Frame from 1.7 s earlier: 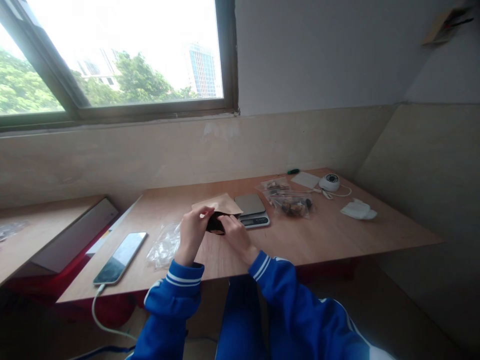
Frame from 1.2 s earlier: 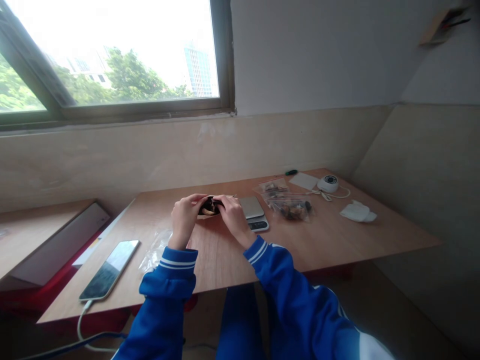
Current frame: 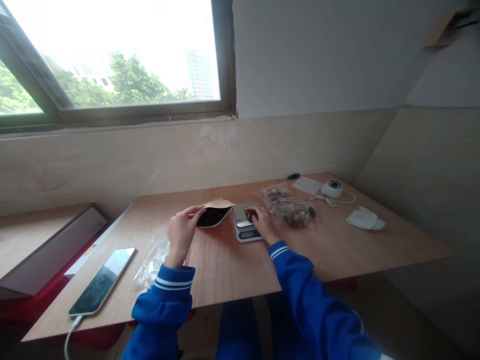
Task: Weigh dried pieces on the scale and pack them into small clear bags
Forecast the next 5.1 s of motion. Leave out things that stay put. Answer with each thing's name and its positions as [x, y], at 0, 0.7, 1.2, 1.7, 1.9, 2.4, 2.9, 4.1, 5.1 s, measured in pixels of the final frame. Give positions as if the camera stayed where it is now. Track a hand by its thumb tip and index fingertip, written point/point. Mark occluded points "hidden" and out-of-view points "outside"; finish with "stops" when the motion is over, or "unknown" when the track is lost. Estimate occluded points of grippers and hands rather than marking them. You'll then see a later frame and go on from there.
brown paper pouch: [214, 213] [213, 213] [211, 216] [211, 225] [211, 225] [212, 225] [211, 223] [207, 224] [210, 227]
left hand: [204, 209]/[203, 209] [205, 215]/[205, 213] [206, 224]/[208, 220] [208, 238]/[209, 231] [207, 238]/[210, 231] [207, 238]/[210, 232] [206, 237]/[209, 230] [199, 235]/[199, 229] [210, 246]/[211, 238]
right hand: [255, 215]/[249, 210] [259, 216]/[256, 209] [212, 243]/[203, 241] [200, 235]/[192, 233] unknown

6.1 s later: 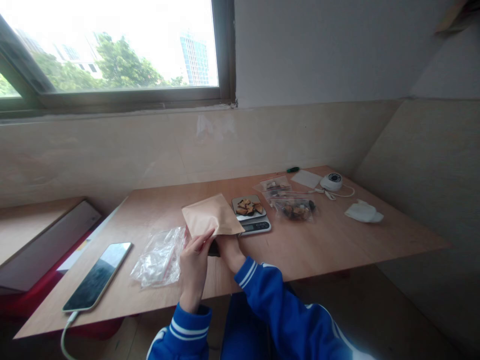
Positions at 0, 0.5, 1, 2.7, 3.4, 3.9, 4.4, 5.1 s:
left hand: [212, 238]/[213, 230] [206, 235]/[207, 228] [202, 232]/[202, 226] [202, 242]/[206, 233] [200, 237]/[202, 229] [201, 235]/[202, 227] [206, 236]/[206, 228] [209, 242]/[211, 233]
right hand: [213, 232]/[206, 225] [209, 248]/[203, 248] [244, 215]/[246, 218] [207, 237]/[198, 232] [255, 194]/[258, 193] [264, 199]/[261, 194] [214, 253]/[206, 247] [207, 236]/[198, 229]

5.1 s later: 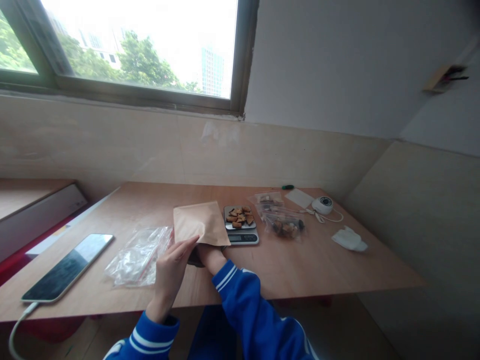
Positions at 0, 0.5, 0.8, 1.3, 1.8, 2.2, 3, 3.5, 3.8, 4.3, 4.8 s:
small clear zip bag: [138, 255] [138, 255] [138, 255] [138, 255] [138, 255] [138, 255] [143, 251] [145, 240] [231, 225] [249, 234] [221, 236]
left hand: [195, 246]/[199, 237] [193, 244]/[197, 236] [188, 238]/[190, 230] [195, 243]/[196, 237] [193, 243]/[194, 237] [187, 256]/[189, 243] [158, 259]/[158, 251] [144, 250]/[141, 244] [221, 260]/[227, 243] [239, 251]/[245, 243] [217, 245]/[215, 246]
right hand: [193, 240]/[185, 231] [199, 244]/[191, 243] [218, 255]/[215, 253] [255, 230]/[252, 229] [255, 233]/[250, 222] [260, 241]/[255, 234] [267, 240]/[260, 238] [259, 243]/[253, 240] [224, 255]/[221, 243] [242, 246]/[242, 251] [253, 222]/[250, 217]

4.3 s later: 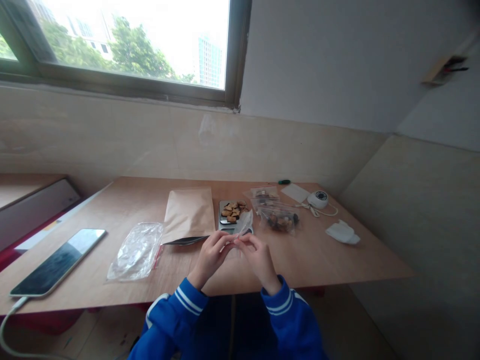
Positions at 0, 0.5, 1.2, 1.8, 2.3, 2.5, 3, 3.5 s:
small clear zip bag: [240, 228] [213, 230] [212, 230] [213, 231] [211, 236] [208, 229] stops
handful of dried brown slices: hidden hidden [234, 213] [230, 206] [215, 225] [208, 221] [207, 230] [208, 229]
left hand: [232, 245]/[238, 236] [210, 239]/[208, 240] [206, 237]/[205, 236] [208, 236]/[206, 234] [208, 239]/[206, 238] [209, 239]/[205, 237] [205, 239]/[202, 239] [205, 238]/[202, 239]
right hand: [234, 240]/[234, 244] [246, 216]/[244, 211] [236, 218]/[232, 214] [235, 205]/[233, 201] [209, 225]/[208, 228] [206, 222]/[202, 220] [226, 216]/[227, 199] [231, 214]/[230, 206]

